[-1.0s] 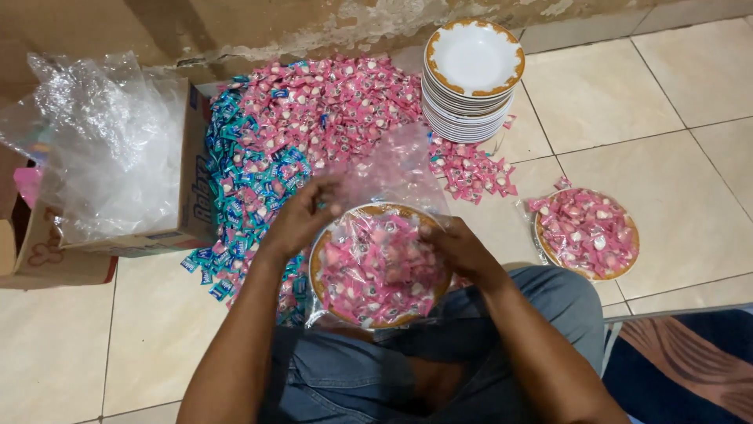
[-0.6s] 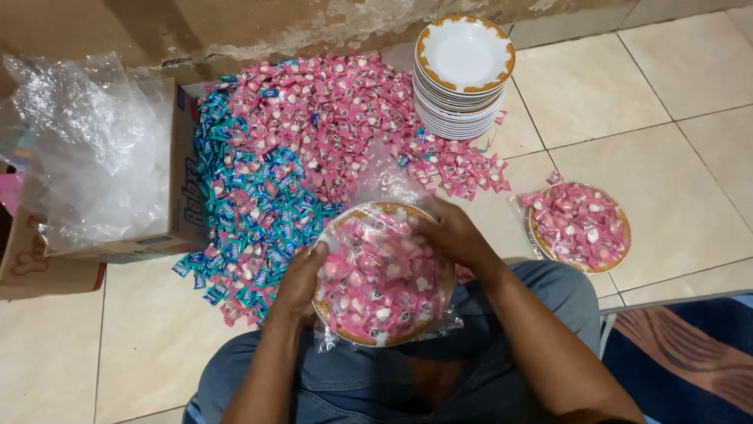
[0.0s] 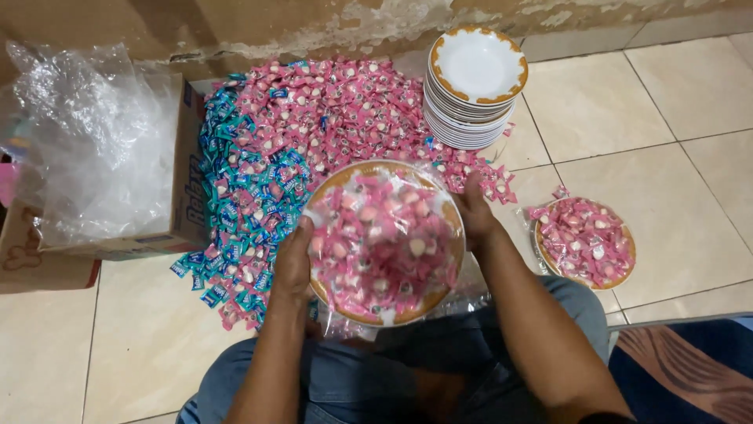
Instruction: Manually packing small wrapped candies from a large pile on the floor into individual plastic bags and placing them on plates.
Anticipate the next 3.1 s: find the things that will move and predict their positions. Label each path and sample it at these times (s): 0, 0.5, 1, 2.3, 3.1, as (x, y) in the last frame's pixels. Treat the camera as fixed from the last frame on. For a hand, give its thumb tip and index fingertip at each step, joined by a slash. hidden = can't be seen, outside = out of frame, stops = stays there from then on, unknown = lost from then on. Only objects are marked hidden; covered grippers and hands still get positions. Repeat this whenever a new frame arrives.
bagged plate of pink candies: (384, 243) (390, 228) (386, 219) (595, 238) (623, 224)
left hand: (311, 218)/(331, 224) (294, 204)/(295, 208) (331, 243)/(339, 233) (309, 246)/(325, 252) (321, 248)/(333, 254)
right hand: (467, 177)/(402, 191) (438, 209)/(427, 223) (422, 218)/(428, 231) (624, 262)/(609, 273) (635, 262)/(637, 270)

